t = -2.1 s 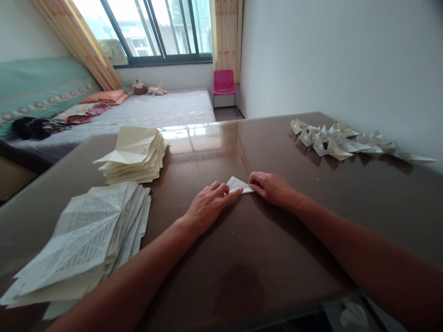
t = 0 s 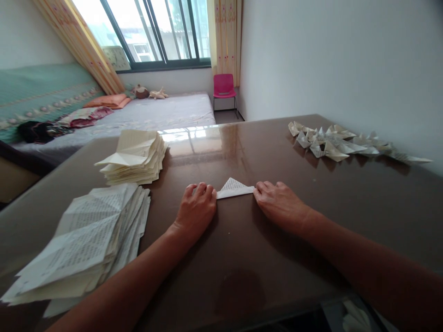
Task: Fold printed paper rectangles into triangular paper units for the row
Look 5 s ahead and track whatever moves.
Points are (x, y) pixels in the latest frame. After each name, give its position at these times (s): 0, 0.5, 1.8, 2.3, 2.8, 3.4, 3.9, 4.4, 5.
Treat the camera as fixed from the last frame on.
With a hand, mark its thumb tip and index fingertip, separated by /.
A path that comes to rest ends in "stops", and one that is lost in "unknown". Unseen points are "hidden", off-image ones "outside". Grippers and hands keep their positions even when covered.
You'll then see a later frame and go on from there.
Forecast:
folded white printed paper: (234, 189) (235, 188) (229, 202) (239, 201) (239, 203) (239, 202) (240, 202) (240, 202) (231, 204)
left hand: (213, 198)/(217, 191) (222, 205)/(231, 196) (210, 190)/(210, 197) (235, 209)/(245, 200) (231, 210)/(247, 199) (232, 207)/(247, 202) (239, 207)/(249, 199) (238, 208)/(251, 198) (204, 195)/(213, 193)
right hand: (261, 199)/(257, 196) (261, 197)/(258, 195) (247, 195)/(247, 201) (250, 200)/(245, 195) (257, 197)/(251, 196) (250, 195)/(247, 192) (251, 193)/(248, 193) (251, 192)/(251, 187) (244, 200)/(240, 201)

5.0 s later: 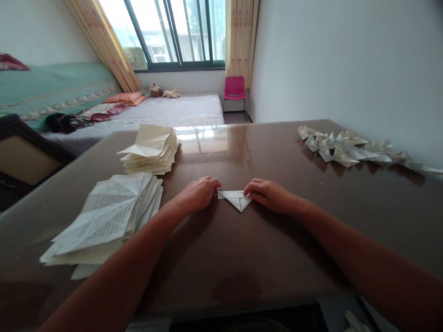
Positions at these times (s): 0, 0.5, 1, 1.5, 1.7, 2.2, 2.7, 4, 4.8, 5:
left hand: (213, 188)/(220, 188) (228, 194)/(225, 195) (220, 200)/(227, 199) (227, 197)/(227, 199) (227, 197)/(227, 198) (224, 196)/(222, 196) (224, 209)/(225, 209) (218, 206)/(223, 209) (219, 205)/(221, 208) (225, 203)/(225, 205)
right hand: (250, 196)/(246, 197) (251, 196)/(246, 198) (251, 196)/(246, 198) (251, 197)/(246, 198) (251, 197)/(246, 198) (251, 197)/(246, 198) (251, 197)/(247, 198) (251, 197)/(246, 198) (252, 188)/(249, 189) (245, 197)/(241, 186)

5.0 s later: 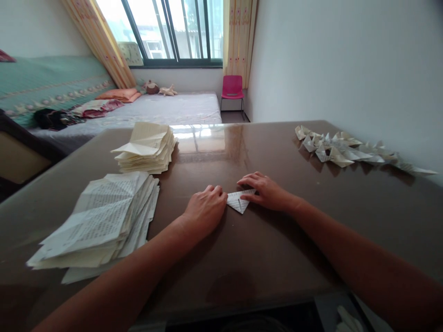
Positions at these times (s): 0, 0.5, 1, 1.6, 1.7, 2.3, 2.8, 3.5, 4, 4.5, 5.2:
folded white printed paper: (239, 201) (239, 202) (237, 178) (238, 178) (240, 182) (240, 186) (235, 188) (238, 194) (241, 197) stops
left hand: (223, 203)/(223, 205) (229, 204)/(229, 203) (243, 202)/(240, 197) (238, 192)/(235, 176) (238, 192)/(235, 176) (237, 192)/(236, 180) (234, 189)/(234, 180) (234, 190)/(235, 179) (233, 194)/(236, 182) (225, 198)/(231, 194) (228, 201)/(232, 200)
right hand: (243, 197)/(239, 186) (243, 207)/(241, 195) (245, 190)/(246, 189) (243, 188)/(245, 188) (247, 181)/(248, 179) (244, 184)/(239, 172) (241, 193)/(233, 178) (242, 194)/(234, 177) (243, 192)/(238, 179) (248, 197)/(241, 193) (248, 205)/(238, 197)

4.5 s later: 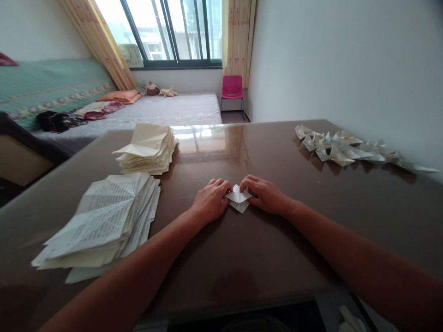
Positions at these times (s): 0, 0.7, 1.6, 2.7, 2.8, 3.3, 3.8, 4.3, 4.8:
left hand: (226, 198)/(231, 194) (229, 201)/(232, 199) stops
right hand: (249, 197)/(242, 193) (249, 205)/(239, 197) (246, 207)/(238, 203) (244, 204)/(241, 203) (243, 204)/(240, 204) (244, 206)/(240, 204) (246, 210)/(241, 211) (245, 208)/(242, 208) (239, 204)/(241, 200)

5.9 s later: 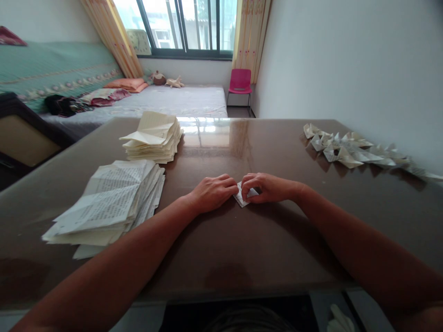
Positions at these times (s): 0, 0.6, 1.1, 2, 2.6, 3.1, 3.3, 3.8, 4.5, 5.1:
left hand: (234, 193)/(234, 194) (234, 194)/(236, 194) (235, 198)/(236, 198) (244, 203)/(250, 188) (242, 204)/(247, 184) (237, 201)/(241, 195) (235, 201)/(242, 195) (236, 196)/(238, 195) (237, 189)/(237, 191) (237, 185)/(237, 183)
right hand: (250, 201)/(246, 204) (246, 199)/(243, 197) (252, 207)/(246, 202) (253, 192)/(251, 193) (254, 193)/(246, 190) (258, 195)/(252, 197) (255, 206)/(250, 200) (253, 206)/(250, 197) (250, 187)/(250, 189) (247, 185)/(249, 186)

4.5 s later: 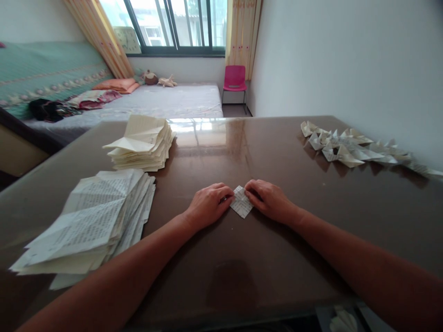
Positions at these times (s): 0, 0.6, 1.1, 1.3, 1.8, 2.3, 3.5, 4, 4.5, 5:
folded white printed paper: (242, 202) (241, 202) (242, 204) (242, 203) (242, 202) (243, 202) (245, 213) (243, 195) (244, 192) (242, 191)
left hand: (233, 198)/(233, 198) (234, 192)/(234, 190) (237, 200)/(240, 197) (236, 205)/(240, 200) (230, 207)/(235, 200) (228, 206)/(232, 202) (236, 207)/(239, 200) (234, 194)/(232, 195) (235, 195)/(236, 189) (233, 197)/(239, 190)
right hand: (247, 194)/(247, 196) (244, 192)/(247, 193) (244, 192)/(247, 193) (245, 192)/(247, 193) (249, 193)/(250, 193) (251, 189)/(250, 191) (247, 203)/(246, 202) (246, 202)/(247, 183) (248, 198)/(246, 192) (250, 194)/(248, 194)

